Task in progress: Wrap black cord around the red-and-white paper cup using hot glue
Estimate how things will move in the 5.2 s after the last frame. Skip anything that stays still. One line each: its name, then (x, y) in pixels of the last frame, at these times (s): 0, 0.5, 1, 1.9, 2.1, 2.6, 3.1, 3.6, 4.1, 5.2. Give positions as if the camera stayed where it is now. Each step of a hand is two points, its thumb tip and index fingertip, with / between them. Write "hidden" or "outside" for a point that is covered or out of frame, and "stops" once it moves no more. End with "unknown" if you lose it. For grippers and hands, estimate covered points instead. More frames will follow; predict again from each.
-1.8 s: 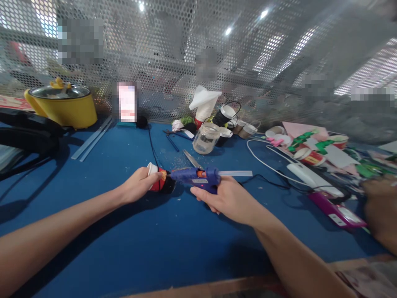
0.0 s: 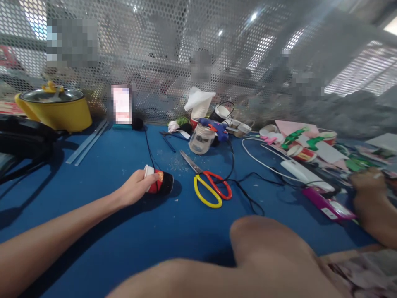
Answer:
red-and-white paper cup: (158, 181) (158, 184) (159, 187) (160, 190) (162, 191) (165, 188) (165, 188) (164, 187) (160, 183) (157, 176)
black cord: (150, 152) (150, 154) (167, 161) (173, 160) (172, 161) (166, 156) (163, 161) (162, 161) (164, 161) (145, 149)
left hand: (158, 174)/(153, 185) (160, 181)/(154, 192) (161, 175)/(160, 184) (163, 177)/(165, 184) (164, 178)/(165, 189) (165, 183)/(161, 193) (164, 185)/(158, 197) (164, 185)/(160, 197) (159, 175)/(159, 183) (157, 169)/(158, 179)

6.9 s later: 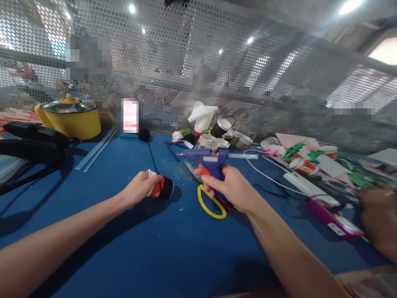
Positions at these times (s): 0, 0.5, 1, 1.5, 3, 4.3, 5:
blue hot glue gun: (209, 160) (194, 191) (193, 198) (193, 198) (194, 188) (194, 197) (193, 200)
right hand: (203, 175)/(200, 173) (190, 200)/(196, 209) (188, 203)/(195, 206) (189, 203)/(197, 207) (191, 198)/(192, 200) (189, 204)/(195, 207) (189, 206)/(196, 208)

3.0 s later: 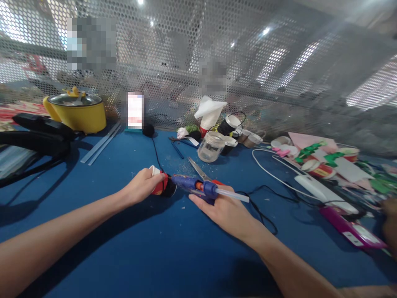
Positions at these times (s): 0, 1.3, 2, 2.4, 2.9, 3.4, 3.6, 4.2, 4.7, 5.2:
red-and-white paper cup: (162, 183) (162, 183) (162, 182) (164, 185) (165, 186) (163, 184) (163, 183) (164, 183) (163, 183) (171, 190)
blue hot glue gun: (198, 187) (198, 196) (197, 199) (203, 184) (202, 180) (203, 187) (204, 187) (230, 130) (225, 136) (231, 137)
left hand: (166, 175)/(156, 185) (164, 175)/(156, 184) (164, 175)/(158, 184) (165, 179)/(156, 189) (165, 182)/(156, 190) (164, 179)/(155, 188) (164, 178)/(156, 187) (164, 177)/(157, 186) (163, 178)/(156, 187) (171, 190)/(161, 198)
right hand: (194, 196)/(196, 199) (193, 204)/(198, 207) (192, 205)/(199, 208) (197, 194)/(205, 208) (196, 189)/(211, 210) (198, 197)/(205, 210) (199, 199)/(203, 206) (227, 132)/(226, 137) (235, 130)/(232, 142) unknown

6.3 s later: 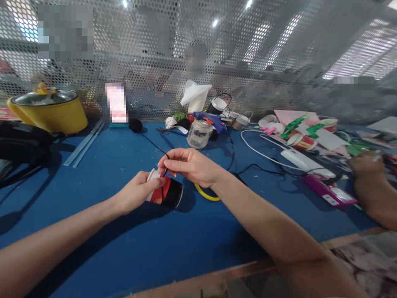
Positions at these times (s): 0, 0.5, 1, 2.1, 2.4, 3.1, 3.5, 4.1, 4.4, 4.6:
red-and-white paper cup: (165, 190) (160, 187) (164, 191) (167, 188) (166, 187) (155, 174) (159, 178) (156, 182) (156, 180) (155, 178)
black cord: (164, 156) (173, 151) (173, 152) (162, 158) (161, 159) (134, 148) stops
left hand: (167, 179)/(158, 190) (162, 174)/(163, 182) (166, 179)/(162, 188) (166, 186)/(159, 198) (166, 185)/(161, 196) (155, 165)/(158, 173) (159, 166)/(163, 177) (163, 171)/(159, 180) (159, 171)/(157, 181) (158, 171)/(151, 183)
right hand: (166, 161)/(161, 164) (174, 148)/(167, 150) (173, 149)/(167, 151) (165, 162)/(163, 169) (164, 163)/(163, 170) (165, 165)/(176, 176) (171, 175)/(181, 180) (167, 186)/(178, 189) (172, 178)/(181, 182) (215, 127)/(216, 136)

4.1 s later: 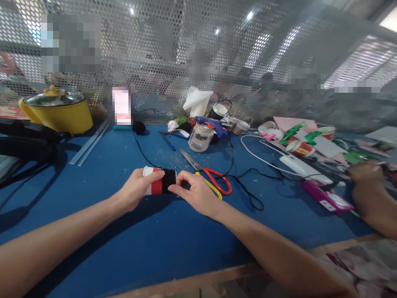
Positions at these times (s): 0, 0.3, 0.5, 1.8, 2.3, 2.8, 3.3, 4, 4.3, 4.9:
blue hot glue gun: (213, 126) (213, 126) (213, 126) (193, 170) (188, 180) (187, 182) (190, 173) (191, 170) (189, 170) (190, 180)
left hand: (166, 172)/(162, 180) (163, 171)/(160, 181) (161, 171)/(154, 182) (155, 169)/(155, 178) (156, 170)/(158, 177) (156, 169)/(156, 178) (157, 173)/(150, 181) (157, 176)/(148, 183) (157, 176)/(148, 183) (157, 171)/(153, 180)
right hand: (169, 186)/(180, 190) (175, 178)/(183, 183) (216, 131)/(217, 139) (188, 181)/(191, 187) (185, 189)/(188, 193) (186, 190)/(189, 193) (188, 184)/(196, 193) (188, 180)/(196, 193) (188, 179)/(191, 191) (188, 191)/(188, 192)

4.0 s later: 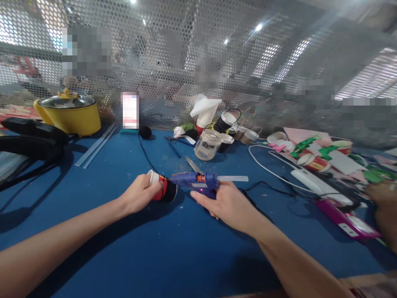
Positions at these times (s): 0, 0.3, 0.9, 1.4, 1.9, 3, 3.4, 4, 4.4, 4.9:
red-and-white paper cup: (162, 187) (162, 187) (160, 185) (162, 186) (163, 185) (172, 194) (172, 195) (166, 193) (167, 197) (171, 196)
blue hot glue gun: (199, 181) (197, 181) (198, 193) (210, 169) (223, 132) (225, 135) stops
black cord: (146, 155) (146, 155) (146, 155) (146, 155) (146, 155) (163, 170) (163, 176) (173, 162) (172, 163) (169, 165)
left hand: (162, 184)/(152, 191) (162, 184)/(152, 191) (163, 179)/(157, 187) (163, 181)/(154, 188) (162, 181)/(154, 189) (170, 194)/(160, 203) (169, 195)/(161, 204) (167, 179)/(166, 189) (169, 183)/(167, 192) (172, 186)/(165, 197)
right hand: (195, 192)/(203, 206) (195, 190)/(198, 203) (195, 203)/(194, 204) (205, 183)/(209, 192) (216, 128)/(219, 133) (166, 175)/(165, 174) (165, 186)/(168, 184) (177, 168)/(174, 164) (181, 166)/(173, 164) (176, 170)/(169, 167)

